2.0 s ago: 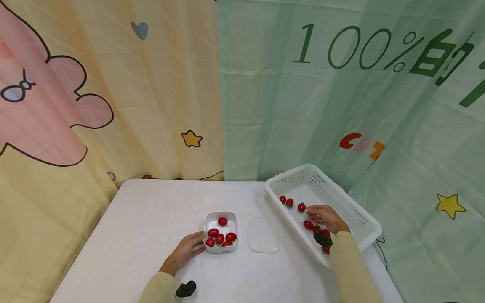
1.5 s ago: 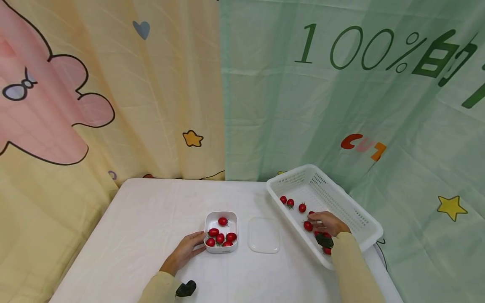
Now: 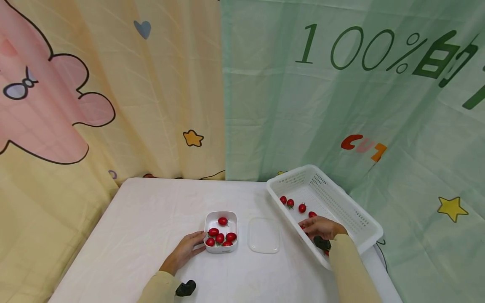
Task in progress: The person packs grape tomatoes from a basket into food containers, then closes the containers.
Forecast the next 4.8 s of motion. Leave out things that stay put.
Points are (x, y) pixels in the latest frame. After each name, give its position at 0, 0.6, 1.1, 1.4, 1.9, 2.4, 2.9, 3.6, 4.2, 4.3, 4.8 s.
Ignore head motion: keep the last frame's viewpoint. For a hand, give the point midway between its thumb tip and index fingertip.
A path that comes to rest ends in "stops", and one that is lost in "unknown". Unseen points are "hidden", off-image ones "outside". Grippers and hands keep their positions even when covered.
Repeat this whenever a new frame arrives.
red grape tomato: (304, 227) (301, 222) (300, 219) (298, 217) (291, 213) (278, 212) (260, 215) (240, 220) (233, 222) (224, 229) (224, 229)
right hand: (298, 231) (297, 223) (297, 218) (296, 216) (289, 212) (275, 211) (259, 213) (237, 219) (231, 219) (232, 218) (251, 209)

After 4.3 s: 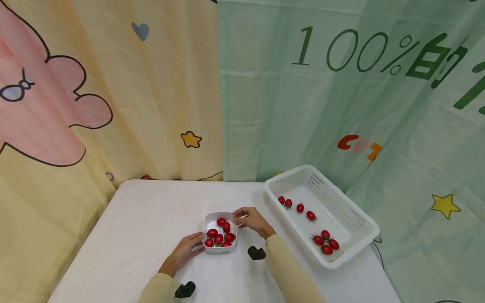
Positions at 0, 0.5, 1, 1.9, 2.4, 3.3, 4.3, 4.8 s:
red grape tomato: (318, 240) (318, 240) (318, 240) (318, 240) (318, 240) (314, 240) (308, 233) (304, 228)
right hand: (231, 219) (250, 209) (270, 207) (293, 213) (307, 219) (310, 237) (301, 238) (299, 229)

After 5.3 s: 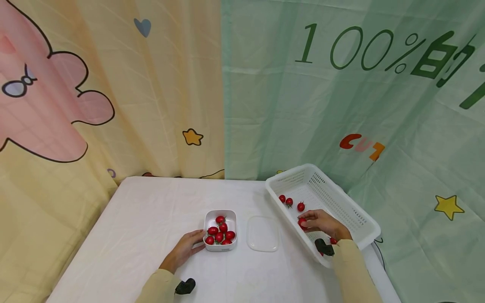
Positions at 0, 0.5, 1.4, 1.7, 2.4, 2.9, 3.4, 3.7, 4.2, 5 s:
red grape tomato: (302, 223) (300, 217) (284, 213) (276, 213) (256, 213) (241, 216) (234, 219) (230, 222) stops
right hand: (299, 223) (296, 217) (282, 211) (274, 212) (253, 212) (236, 214) (231, 217) (234, 216) (250, 208) (286, 208)

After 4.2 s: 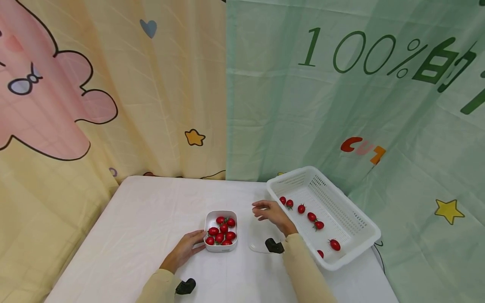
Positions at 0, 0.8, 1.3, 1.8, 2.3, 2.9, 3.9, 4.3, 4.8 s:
red grape tomato: (320, 253) (320, 253) (320, 253) (320, 253) hidden hidden (315, 244) (309, 236) (304, 225)
right hand: (251, 209) (287, 209) (301, 218) (307, 230) (308, 241) (308, 245) (306, 241) (303, 232) (299, 223)

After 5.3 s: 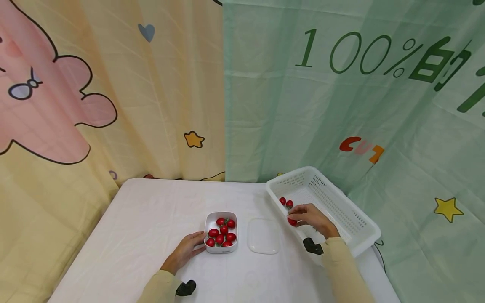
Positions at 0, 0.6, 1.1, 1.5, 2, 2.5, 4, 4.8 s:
red grape tomato: (293, 220) (270, 218) (251, 217) (240, 221) (233, 224) (232, 228) stops
right hand: (288, 216) (266, 214) (247, 214) (235, 216) (230, 219) (242, 212) (303, 215) (328, 231)

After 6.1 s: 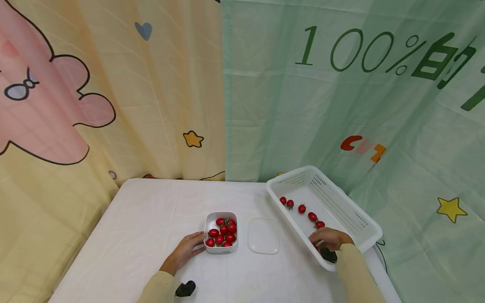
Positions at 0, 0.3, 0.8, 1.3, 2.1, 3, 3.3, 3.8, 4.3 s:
red grape tomato: (317, 245) (314, 243) (309, 235) (303, 226) (292, 216) (255, 217) (245, 221) (233, 231) (229, 237)
right hand: (309, 243) (305, 243) (302, 236) (300, 227) (289, 215) (252, 217) (241, 221) (230, 232) (231, 230)

